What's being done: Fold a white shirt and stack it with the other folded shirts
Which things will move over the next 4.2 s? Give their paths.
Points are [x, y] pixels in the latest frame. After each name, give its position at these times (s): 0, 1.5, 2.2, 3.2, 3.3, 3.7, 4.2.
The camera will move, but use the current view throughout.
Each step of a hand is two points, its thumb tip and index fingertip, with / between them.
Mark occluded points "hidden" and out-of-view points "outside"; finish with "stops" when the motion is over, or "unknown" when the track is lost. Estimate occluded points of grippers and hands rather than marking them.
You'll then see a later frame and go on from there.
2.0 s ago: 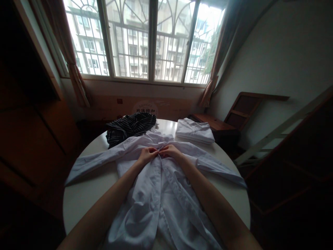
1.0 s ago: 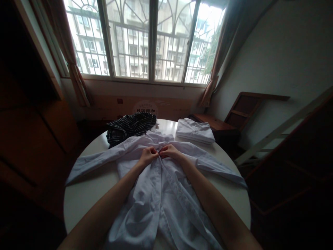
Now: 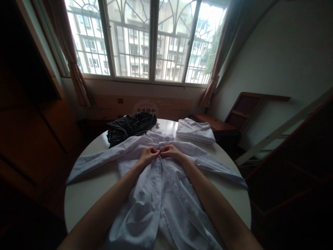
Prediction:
left hand: [159, 153]/[157, 155] [157, 153]/[157, 152] [159, 152]/[157, 151] [158, 151]/[158, 152] [158, 151]/[158, 153] [158, 151]/[158, 152] [154, 149]/[154, 148]
right hand: [160, 155]/[161, 155] [159, 151]/[160, 153] [159, 153]/[159, 153] [158, 155]/[160, 154] [158, 155]/[160, 154] [158, 156]/[160, 155] [161, 147]/[161, 146]

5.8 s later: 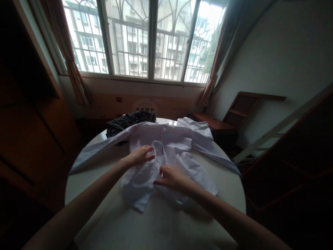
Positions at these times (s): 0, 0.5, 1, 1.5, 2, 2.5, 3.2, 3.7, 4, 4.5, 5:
left hand: [154, 157]/[154, 152] [151, 150]/[152, 150] [152, 147]/[150, 151] [155, 148]/[156, 149] [159, 154]/[157, 154] [162, 149]/[161, 150] [161, 152]/[161, 151] [162, 151]/[161, 152] [161, 152]/[161, 152] [160, 152]/[161, 149] [162, 150]/[161, 151]
right hand: [155, 182]/[161, 178] [156, 209]/[158, 204] [138, 212]/[133, 214] [159, 157]/[163, 153] [164, 151]/[164, 152] [161, 146]/[165, 149] [162, 151]/[162, 150] [165, 146]/[162, 151] [162, 151]/[161, 151] stops

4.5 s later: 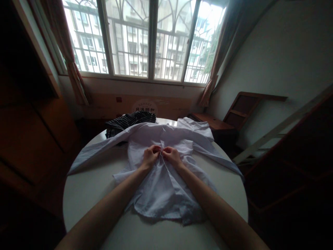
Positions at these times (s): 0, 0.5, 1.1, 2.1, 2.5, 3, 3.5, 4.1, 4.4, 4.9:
left hand: [160, 152]/[161, 149] [162, 151]/[161, 151] [161, 151]/[161, 151] [161, 150]/[160, 152] [160, 151]/[159, 151] [160, 150]/[159, 150] [160, 150]/[158, 150] [161, 150]/[160, 152] [158, 162]/[155, 160] [160, 174]/[161, 172]
right hand: [161, 152]/[161, 153] [161, 152]/[161, 153] [161, 152]/[161, 152] [162, 151]/[162, 152] [160, 151]/[162, 154] [161, 151]/[162, 154] [161, 151]/[162, 154] [164, 148]/[165, 151] [161, 151]/[165, 154] [164, 174]/[168, 173]

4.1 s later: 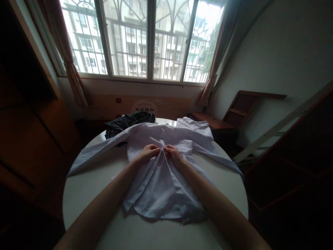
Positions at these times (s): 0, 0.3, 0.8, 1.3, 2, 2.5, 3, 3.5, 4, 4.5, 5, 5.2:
left hand: [161, 150]/[159, 152] [158, 162]/[155, 160] [159, 174]/[161, 172] [159, 169]/[158, 170] [164, 166]/[167, 167] [163, 165]/[164, 164] [164, 163]/[163, 164] [163, 165]/[164, 166] [164, 165]/[163, 167] [163, 165]/[161, 167] stops
right hand: [163, 148]/[164, 150] [161, 151]/[165, 153] [164, 174]/[167, 173] [169, 172]/[170, 173] [165, 162]/[167, 165] [167, 164]/[165, 165] [168, 160]/[169, 165] [167, 164]/[166, 166] [166, 165]/[165, 167] stops

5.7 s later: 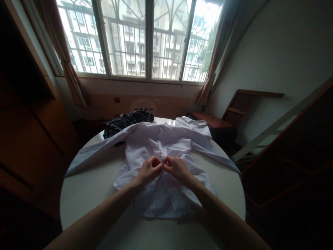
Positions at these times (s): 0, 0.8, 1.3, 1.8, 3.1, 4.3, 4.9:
right hand: [164, 165]/[164, 165] [165, 163]/[164, 164] [165, 162]/[165, 164] [164, 162]/[165, 164] [164, 160]/[165, 162] stops

